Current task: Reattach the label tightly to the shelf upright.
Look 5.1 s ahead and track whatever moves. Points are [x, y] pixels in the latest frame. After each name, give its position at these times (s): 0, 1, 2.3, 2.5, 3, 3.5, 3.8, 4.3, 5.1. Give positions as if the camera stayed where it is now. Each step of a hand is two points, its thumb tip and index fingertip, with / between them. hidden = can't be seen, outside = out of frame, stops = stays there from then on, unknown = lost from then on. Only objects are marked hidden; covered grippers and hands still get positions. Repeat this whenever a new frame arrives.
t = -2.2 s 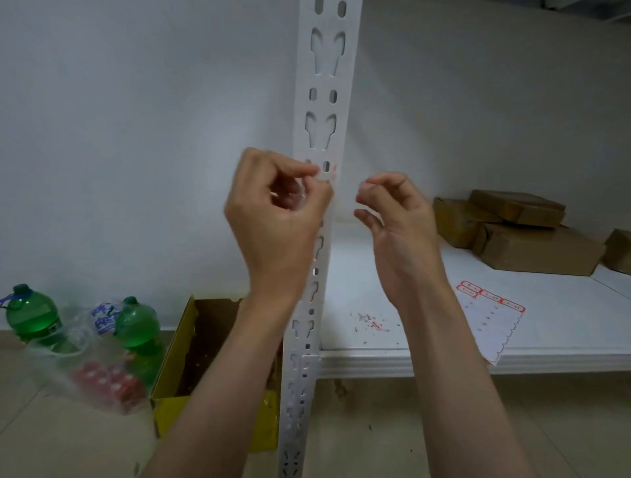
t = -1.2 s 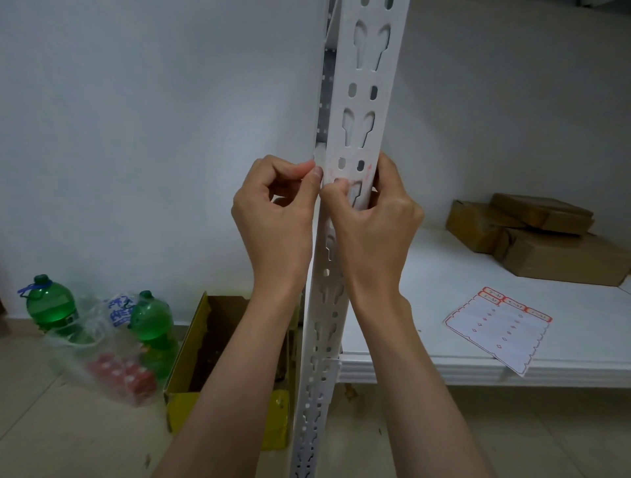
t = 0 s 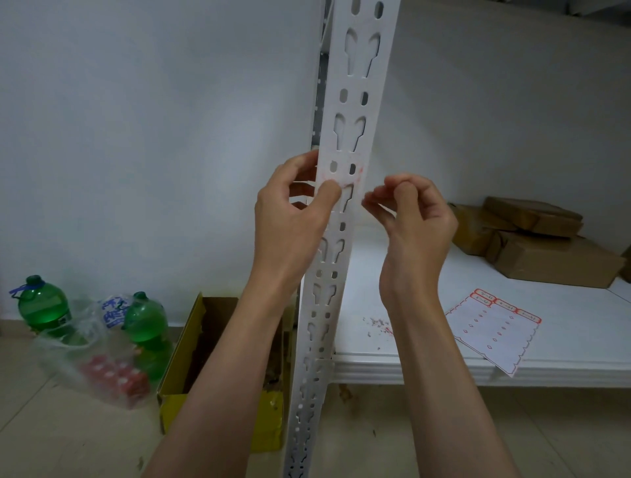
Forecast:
left hand: [334, 173]/[326, 150] [327, 172]/[335, 160] [334, 177]/[337, 167] [330, 176]/[339, 167] [332, 175]/[335, 164] [326, 168]/[333, 182] [289, 162]/[311, 174] [279, 158]/[302, 176] [283, 158]/[303, 176]
right hand: [398, 190]/[383, 184] [371, 173]/[349, 156] [346, 182]/[329, 178] [347, 184]/[329, 178] [345, 187]/[332, 175] [344, 183]/[331, 175] [341, 179]/[333, 166] [331, 173]/[341, 167] [341, 179]/[342, 165]

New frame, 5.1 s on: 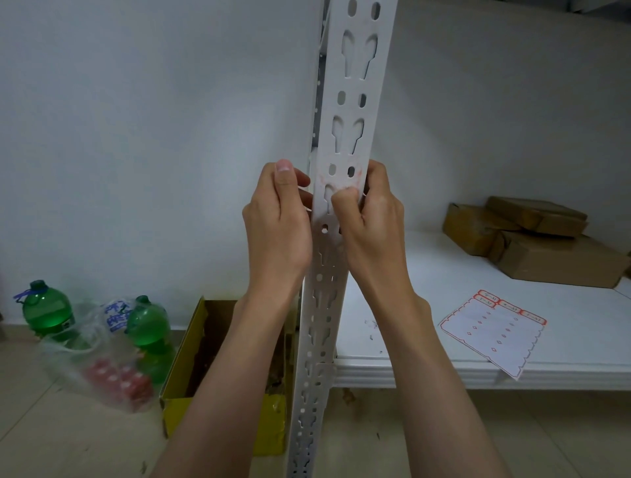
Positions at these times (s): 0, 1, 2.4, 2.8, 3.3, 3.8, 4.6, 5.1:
left hand: [281, 162]/[302, 179] [321, 168]/[330, 161] [322, 168]/[325, 176] [323, 167]/[327, 174] [324, 168]/[328, 175] [318, 170]/[330, 176] [332, 179]/[331, 162] [321, 173]/[331, 162]
right hand: [340, 181]/[341, 167] [358, 164]/[342, 154] [344, 178]/[356, 136] [340, 181]/[356, 142] [344, 179]/[362, 142] [382, 177]/[371, 160] [403, 205]/[397, 225] [342, 181]/[347, 161]

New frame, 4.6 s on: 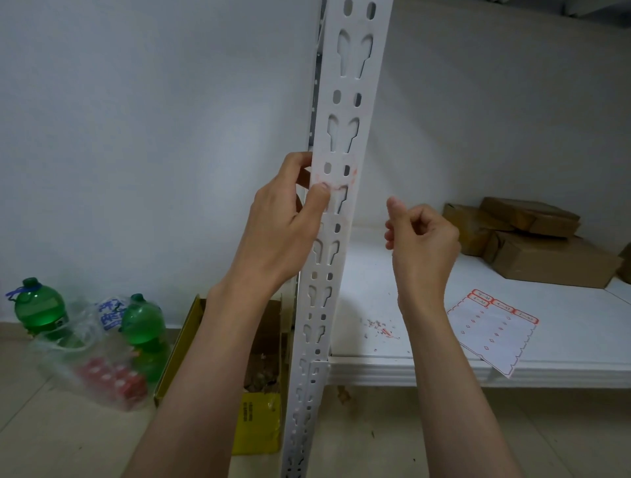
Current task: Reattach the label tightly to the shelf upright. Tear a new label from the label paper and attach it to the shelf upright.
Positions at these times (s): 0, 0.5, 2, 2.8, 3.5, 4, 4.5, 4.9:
white label sheet with red-bordered stickers: [493, 329] [493, 329] [493, 329] [493, 329] [484, 325] [476, 284] [444, 287] [445, 299]
small red-bordered label marked 15-3: [479, 299] [479, 299] [479, 299] [479, 299] [479, 299] [446, 265] [411, 228] [416, 238]
left hand: [327, 177]/[326, 161] [316, 171]/[326, 160] [323, 166]/[330, 164] [468, 232]/[458, 273] [479, 375]/[499, 354] [479, 307]/[483, 312] [435, 255]/[419, 219] [438, 259]/[429, 233]
right hand: [397, 204]/[392, 224] [337, 179]/[342, 160] [361, 180]/[335, 189] [413, 280]/[419, 300] [512, 289]/[520, 288] [478, 291]/[468, 284] [444, 283]/[446, 261] [452, 252]/[443, 246]

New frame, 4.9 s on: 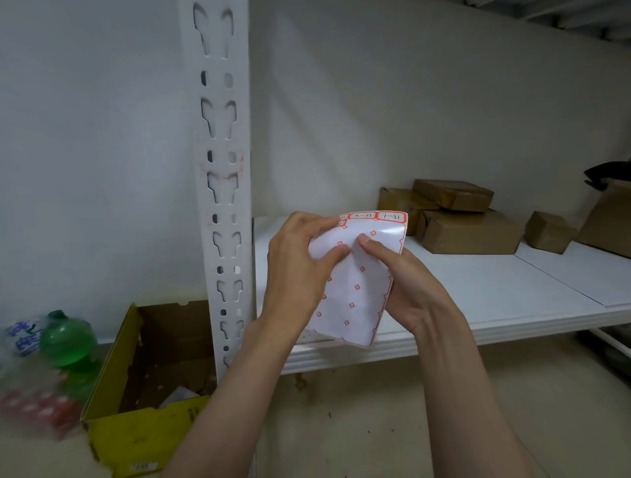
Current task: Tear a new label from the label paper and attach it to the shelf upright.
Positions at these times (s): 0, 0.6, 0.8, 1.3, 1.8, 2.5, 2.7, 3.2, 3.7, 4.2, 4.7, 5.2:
white label sheet with red-bordered stickers: [355, 279] [349, 281] [348, 278] [405, 261] [397, 289] [358, 312] stops
small red-bordered label marked 15-3: [340, 223] [333, 230] [333, 227] [335, 219] [345, 232] [352, 204] [343, 191] [240, 159] [232, 164] stops
left hand: [347, 241]/[339, 217] [335, 234]/[331, 231] [328, 222]/[323, 221] [327, 222]/[330, 217] [347, 239]/[347, 232] [346, 210]/[340, 197] [346, 185]/[331, 169] [220, 151]/[182, 138] [200, 154]/[156, 149] [205, 151]/[156, 146] [201, 150]/[150, 148] [205, 147]/[160, 145]
right hand: [360, 233]/[353, 228] [349, 248]/[346, 234] [351, 247]/[351, 238] [419, 284]/[420, 270] [402, 283]/[400, 284] [369, 197]/[366, 194] [346, 191]/[350, 183] [250, 161]/[247, 157] [237, 161]/[280, 151] [240, 154]/[289, 146] [240, 154]/[287, 146] [239, 153]/[284, 146]

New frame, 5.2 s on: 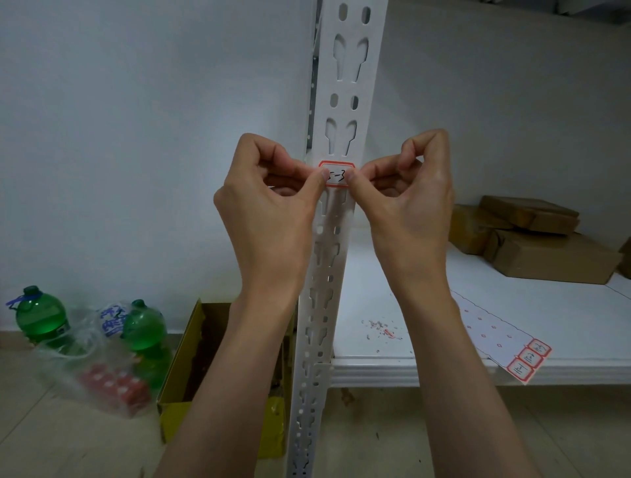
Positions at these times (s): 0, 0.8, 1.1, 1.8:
left hand: [326, 163]/[291, 161] [327, 162]/[327, 157] [334, 161]/[329, 156] [320, 161]/[321, 157]
right hand: [353, 169]/[398, 163] [348, 168]/[348, 153] [345, 184]/[350, 152] [355, 159]/[350, 148]

